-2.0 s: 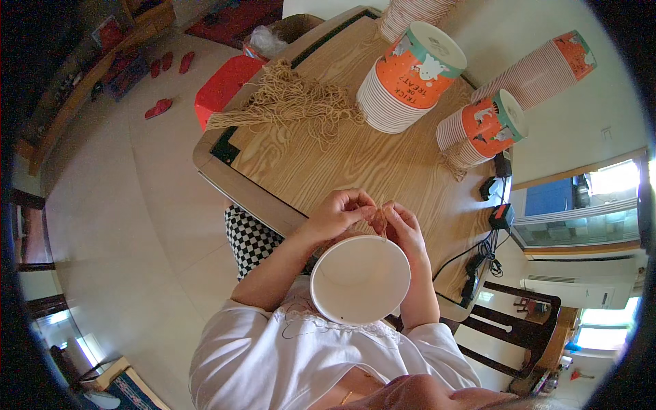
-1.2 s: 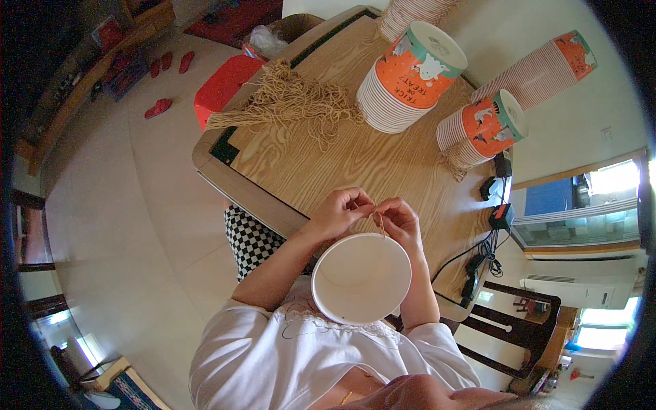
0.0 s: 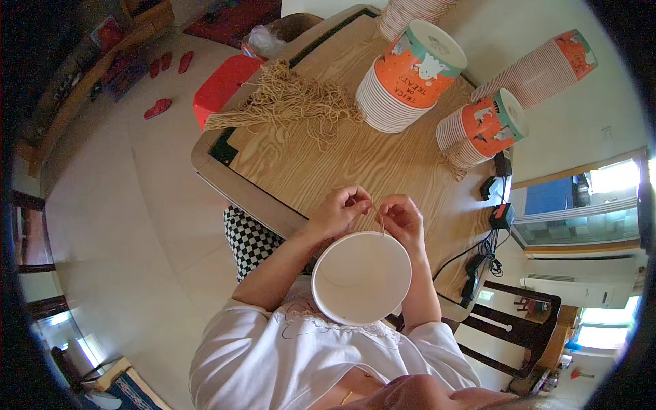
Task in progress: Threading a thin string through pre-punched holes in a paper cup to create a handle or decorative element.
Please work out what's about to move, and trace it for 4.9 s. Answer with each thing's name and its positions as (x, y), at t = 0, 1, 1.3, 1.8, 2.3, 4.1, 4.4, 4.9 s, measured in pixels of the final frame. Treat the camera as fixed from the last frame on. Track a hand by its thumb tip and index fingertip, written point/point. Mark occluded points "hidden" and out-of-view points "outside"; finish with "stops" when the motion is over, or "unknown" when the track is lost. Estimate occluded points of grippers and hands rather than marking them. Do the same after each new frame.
orange paper cup with white inside: (361, 278) (361, 280) (355, 281) (350, 280) (347, 284) (364, 216) (356, 223) (343, 197)
thin tan twine string: (379, 216) (380, 212) (377, 232) (370, 231) (369, 233) (314, 171) (310, 186) (167, 199)
left hand: (368, 204)/(369, 205) (370, 203)/(368, 202) (360, 205)/(360, 200) (366, 228)/(368, 225) (366, 228)/(364, 225) (304, 183)/(312, 167) (300, 198)/(302, 183) (195, 183)/(207, 191)
right hand: (380, 216)/(381, 210) (377, 220)/(380, 215) (375, 236)/(378, 233) (371, 234)/(375, 228) (373, 244)/(374, 240) (414, 250)/(407, 243) (396, 194)/(392, 185) (390, 195)/(389, 188)

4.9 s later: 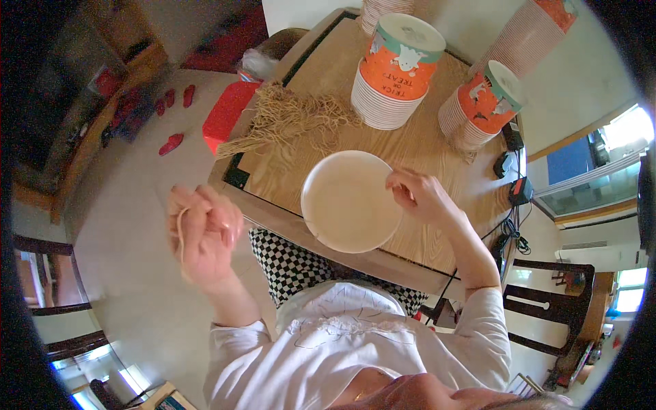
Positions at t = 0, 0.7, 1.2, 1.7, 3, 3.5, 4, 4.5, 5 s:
orange paper cup with white inside: (352, 201) (367, 230) stops
thin tan twine string: (181, 228) (374, 208) (397, 206) (400, 194) (388, 211) (412, 215) stops
left hand: (202, 212)/(214, 216) (384, 218)/(379, 216) (396, 208)/(386, 215) (400, 194)/(388, 209) (380, 222)/(385, 208) (401, 219)/(397, 218) (403, 213)/(402, 211) (404, 211)/(404, 208) (404, 213)/(403, 214)
right hand: (396, 191)/(393, 186) (398, 225)/(400, 204) (396, 213)/(394, 206) (389, 199)/(388, 192) (404, 221)/(405, 215) (419, 222)/(423, 215) (416, 221)/(419, 209) (412, 221)/(417, 210) (413, 224)/(416, 216)

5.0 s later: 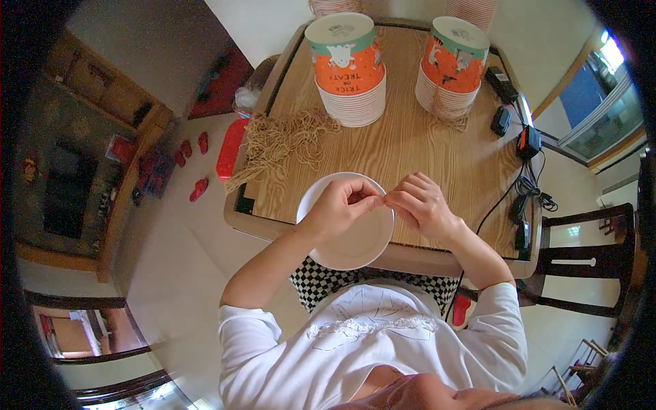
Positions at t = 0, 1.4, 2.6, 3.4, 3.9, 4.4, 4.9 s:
right hand: (392, 209)/(391, 201) (397, 201)/(390, 189) (391, 204)/(392, 189) (389, 206)/(393, 197) (397, 199)/(400, 195) (388, 209)/(386, 201) (396, 188)/(400, 186)

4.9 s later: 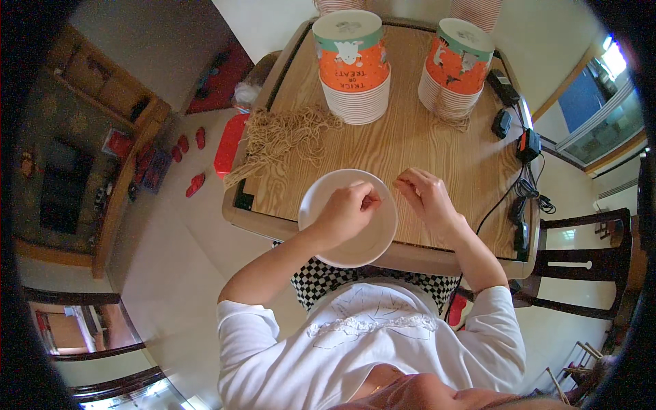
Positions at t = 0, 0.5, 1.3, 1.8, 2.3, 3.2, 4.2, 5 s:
orange paper cup with white inside: (348, 222) (348, 222) (347, 220) (400, 243) (387, 260) (382, 271) (375, 267) (376, 266)
thin tan twine string: (377, 202) (386, 197) (390, 195) (388, 193) (391, 202) (391, 216) (386, 215) (383, 211)
left hand: (375, 204)/(372, 201) (378, 203)/(375, 199) (380, 198)/(379, 193) (377, 201)/(372, 193) (387, 207)/(391, 205) (387, 223)/(387, 221) (379, 221)/(380, 215) (373, 224)/(373, 220)
right hand: (399, 186)/(403, 185) (398, 192)/(399, 188) (399, 200)/(395, 193) (396, 185)/(395, 184) (382, 189)/(382, 191) (389, 206)/(401, 207) (385, 208)/(389, 209) (393, 206)/(391, 203)

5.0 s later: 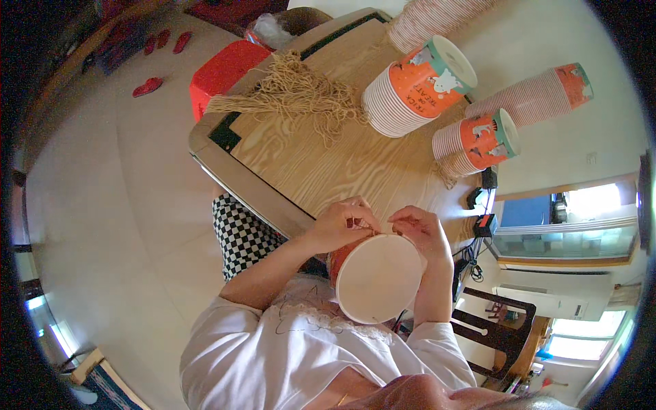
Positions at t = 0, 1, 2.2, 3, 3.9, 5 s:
left hand: (373, 234)/(376, 231) (376, 228)/(376, 221) (386, 237)/(385, 237) (383, 231)/(388, 226) (384, 238)/(381, 229) (387, 236)/(381, 234)
right hand: (395, 226)/(393, 222) (384, 223)/(381, 220) (384, 234)/(387, 231) (392, 232)/(397, 230) (392, 239)/(396, 235) (389, 236)/(388, 232)

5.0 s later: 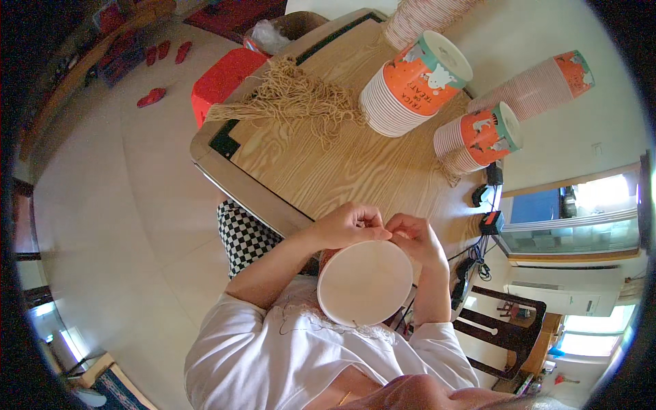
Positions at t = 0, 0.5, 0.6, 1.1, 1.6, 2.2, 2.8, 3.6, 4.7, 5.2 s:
left hand: (385, 237)/(379, 235) (382, 233)/(385, 227) (382, 233)/(385, 227) (383, 235)/(385, 228) (375, 228)/(386, 226) (379, 241)/(384, 231) (381, 232)/(379, 231) (384, 230)/(388, 225) (386, 233)/(385, 229) (383, 223)/(383, 221)
right hand: (388, 237)/(388, 233) (381, 233)/(377, 226) (379, 232)/(375, 226) (385, 232)/(383, 229) (384, 220)/(384, 221) (383, 227)/(383, 227) (386, 228)/(387, 227) (394, 231)/(396, 229) stops

